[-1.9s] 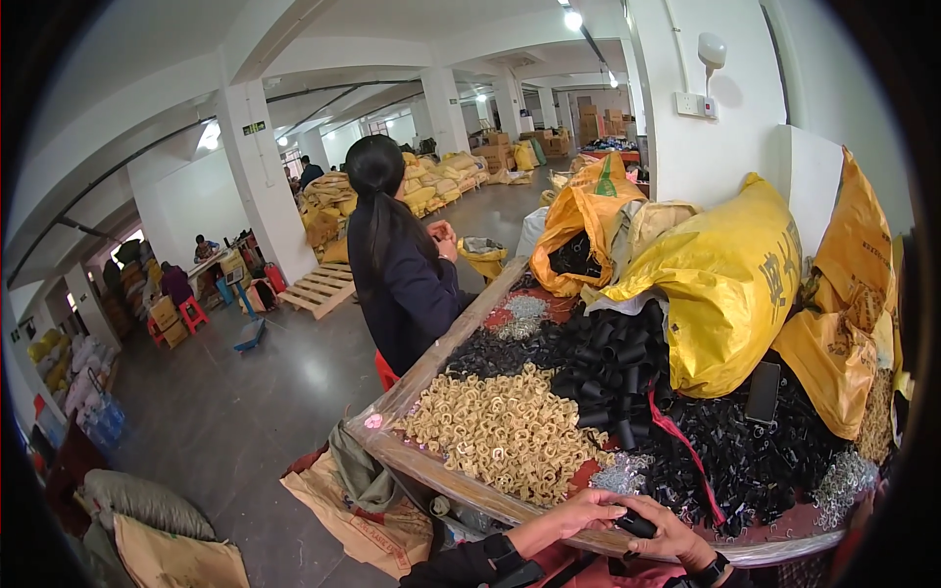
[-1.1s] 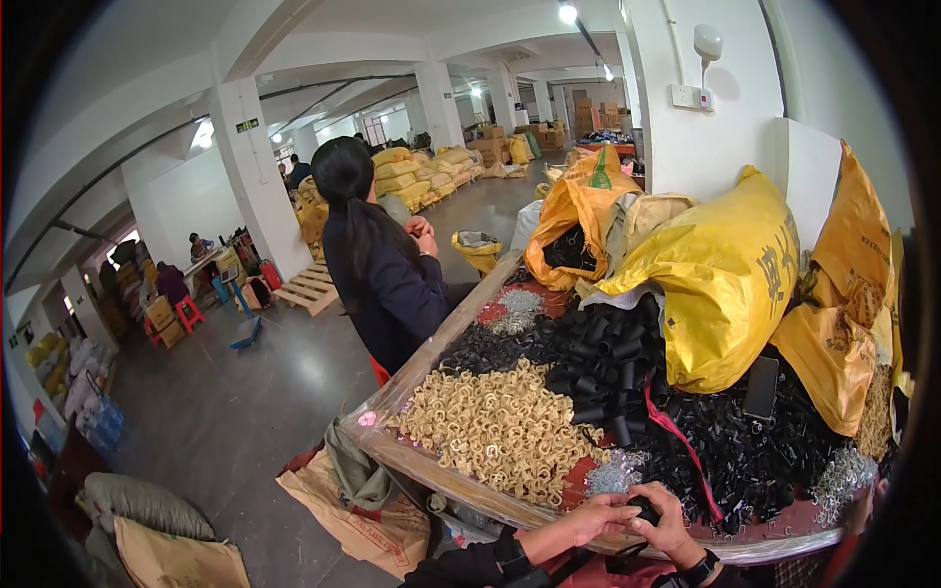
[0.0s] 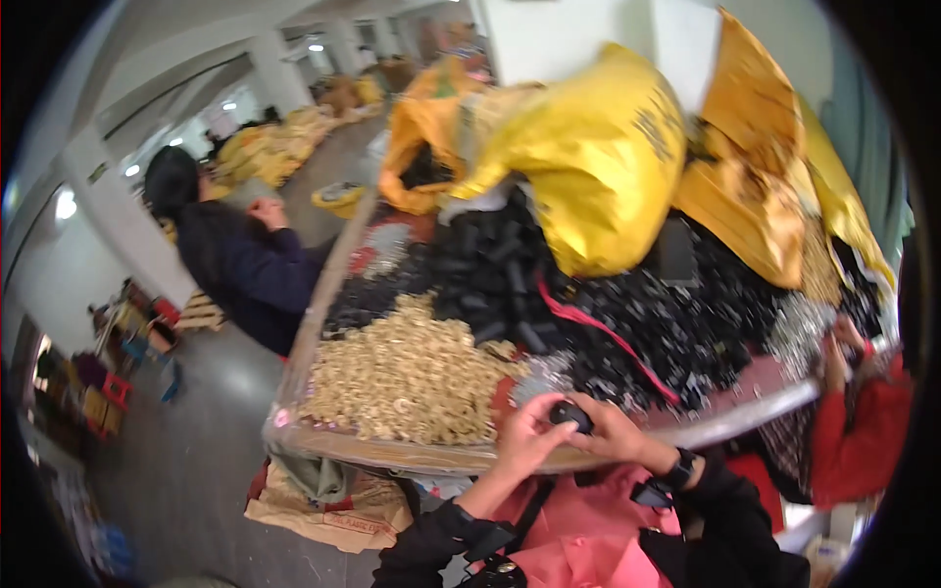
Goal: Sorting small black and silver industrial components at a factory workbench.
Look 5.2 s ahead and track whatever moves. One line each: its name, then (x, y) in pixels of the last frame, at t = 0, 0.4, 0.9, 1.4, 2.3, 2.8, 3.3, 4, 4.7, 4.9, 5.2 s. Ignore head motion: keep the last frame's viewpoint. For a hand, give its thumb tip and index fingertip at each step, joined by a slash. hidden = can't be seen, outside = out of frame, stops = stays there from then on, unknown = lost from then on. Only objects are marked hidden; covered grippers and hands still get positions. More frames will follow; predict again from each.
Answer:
black cylindrical plastic assembly: (570, 417) (599, 433) (604, 436) (698, 476) hidden hidden hidden hidden hidden hidden hidden
left hand: (572, 423)/(566, 397) (607, 442)/(608, 414) (613, 446)/(616, 418) (594, 449)/(600, 419) (604, 439)/(611, 423) (610, 438)/(613, 427) (635, 422)/(637, 407) (612, 404)/(609, 401) (619, 403)/(605, 410) (623, 406)/(608, 415) (587, 407)/(576, 412)
right hand: (568, 439)/(565, 399) (587, 455)/(584, 420) (591, 462)/(585, 432) (681, 496)/(680, 482) (717, 421)/(719, 413) (737, 405)/(738, 403) (663, 397)/(662, 395) (623, 398)/(622, 399) (624, 408)/(625, 416) (636, 416)/(638, 421) (707, 409)/(710, 410)

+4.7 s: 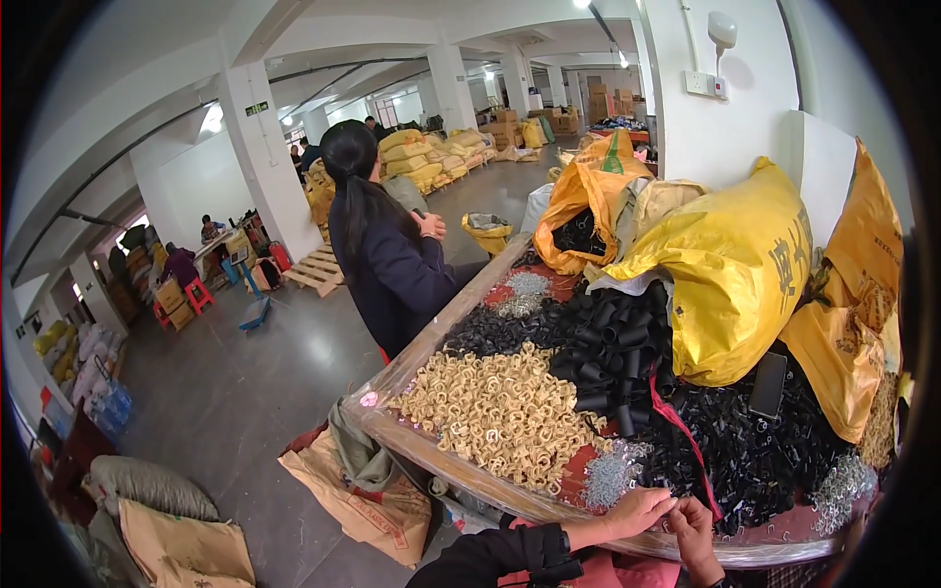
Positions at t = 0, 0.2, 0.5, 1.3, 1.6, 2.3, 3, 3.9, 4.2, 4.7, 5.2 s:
left hand: (673, 501)/(659, 503) (674, 505)/(658, 509) (645, 496)/(633, 497) (586, 475)/(583, 469) (587, 479)/(586, 471) (608, 492)/(609, 487) (654, 491)/(645, 502) (654, 496)/(642, 509) (650, 501)/(643, 516) (615, 482)/(609, 485) (609, 446)/(607, 437)
right hand: (674, 507)/(672, 514) (681, 518)/(680, 523) (739, 536)/(740, 538) (726, 530)/(729, 530) (695, 530)/(698, 527) (659, 521)/(665, 516) (647, 504)/(650, 503) (649, 507)/(652, 511) (653, 512)/(655, 515) (691, 528)/(694, 527) (692, 526)/(696, 525)

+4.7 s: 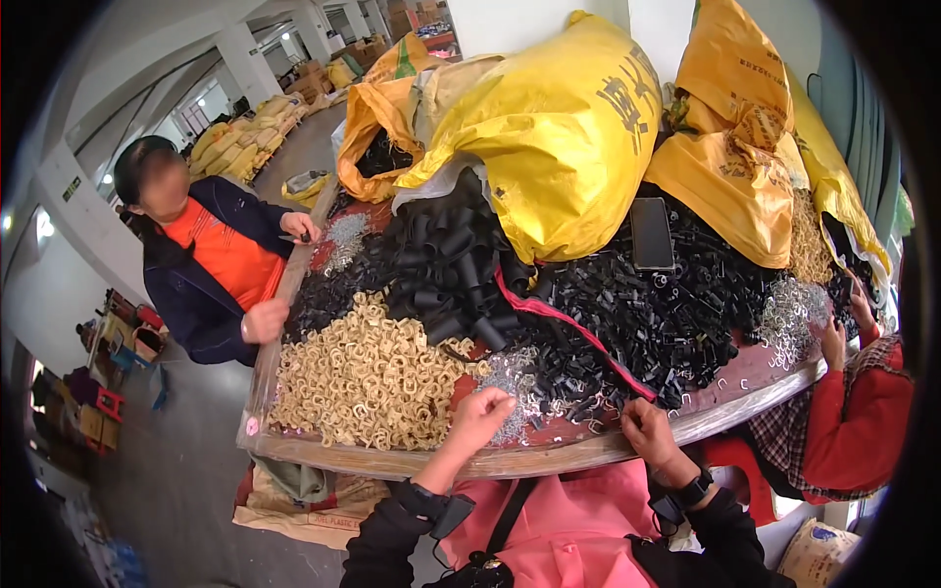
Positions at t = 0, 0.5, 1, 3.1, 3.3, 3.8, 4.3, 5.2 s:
small black plastic insert: hidden hidden hidden hidden (592, 352) (568, 417) (576, 429) (565, 434)
left hand: (513, 403)/(509, 408) (487, 368)/(480, 359) (555, 316)/(551, 306) (645, 320)/(644, 316) (580, 355)/(587, 350) (551, 419)/(563, 411) (563, 442)/(574, 433) (559, 443)/(568, 436)
right hand: (626, 417)/(629, 415) (626, 415)/(629, 412) (628, 414)/(630, 413) (631, 411)/(635, 415) (633, 410)/(637, 414) (583, 431)/(587, 427) (578, 450)/(583, 443) (573, 446)/(572, 439)

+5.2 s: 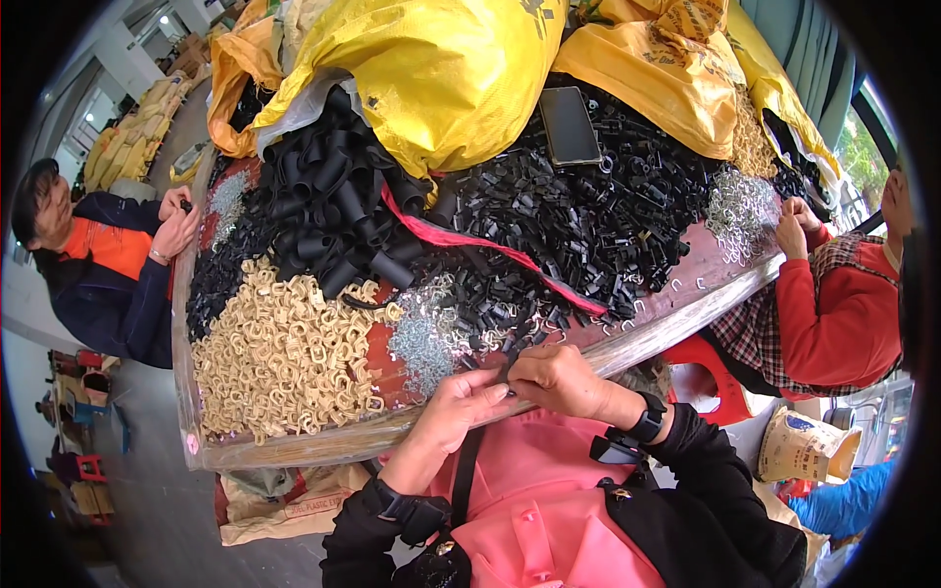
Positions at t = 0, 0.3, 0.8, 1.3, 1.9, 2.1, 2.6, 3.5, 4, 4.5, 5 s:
right hand: (519, 386)/(516, 379) (517, 385)/(513, 379) (517, 389)/(518, 382) (525, 396)/(521, 381) (532, 417)/(519, 399) (531, 419)/(518, 401) (538, 419)/(518, 403) (534, 424)/(513, 395) (527, 417)/(512, 390) (530, 418)/(514, 396) (533, 419)/(520, 397)

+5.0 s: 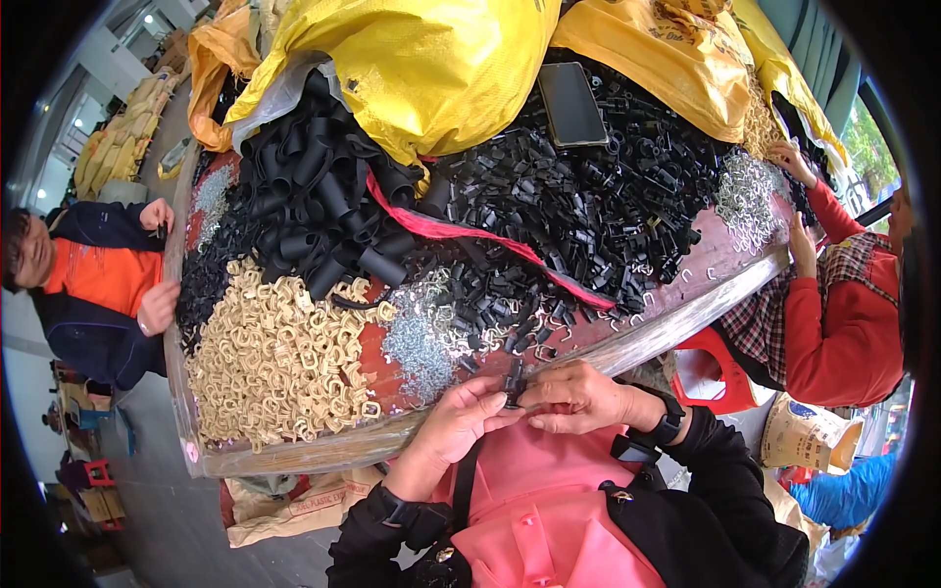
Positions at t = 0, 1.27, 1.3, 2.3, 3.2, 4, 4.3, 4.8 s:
small black plastic insert: (515, 384) (530, 355) (532, 351) (527, 345) (517, 362) (425, 397) (371, 459) (352, 462)
left hand: (499, 397)/(513, 381) (502, 357)/(511, 347) (502, 354)/(511, 343) (502, 347)/(514, 337) (496, 381)/(507, 363) (421, 417)/(432, 398) (373, 467)/(379, 457) (357, 477)/(361, 468)
right hand: (537, 422)/(523, 400) (552, 320)/(563, 333) (548, 322)/(560, 338) (542, 344)/(549, 345) (537, 360)/(541, 369) (456, 390)/(451, 388) (394, 464)/(383, 455) (369, 471)/(360, 446)

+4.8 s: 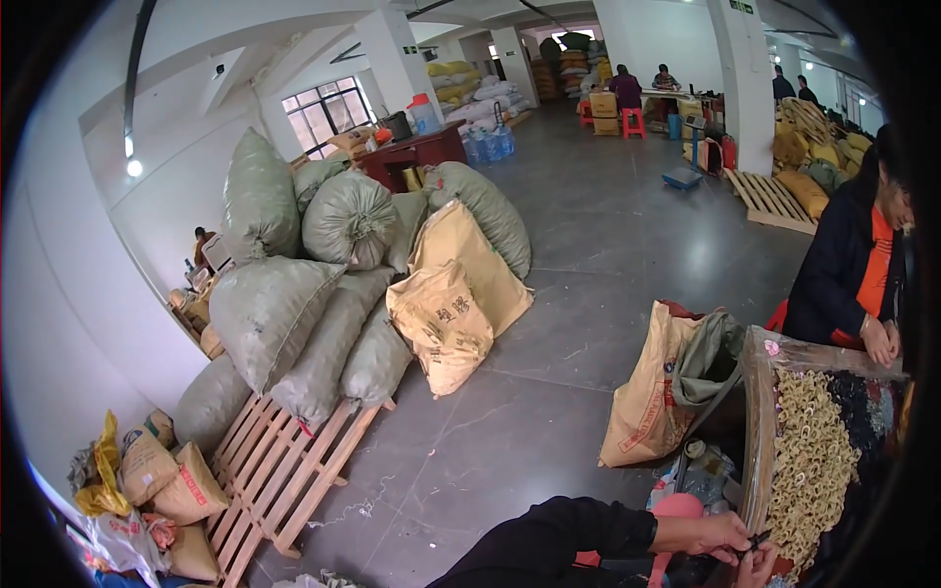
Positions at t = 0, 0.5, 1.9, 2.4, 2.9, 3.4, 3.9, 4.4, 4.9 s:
small black plastic insert: (756, 542) (758, 550) outside outside outside outside outside outside outside
left hand: (748, 543)/(748, 547) (755, 547)/(754, 554) outside outside outside outside outside outside outside

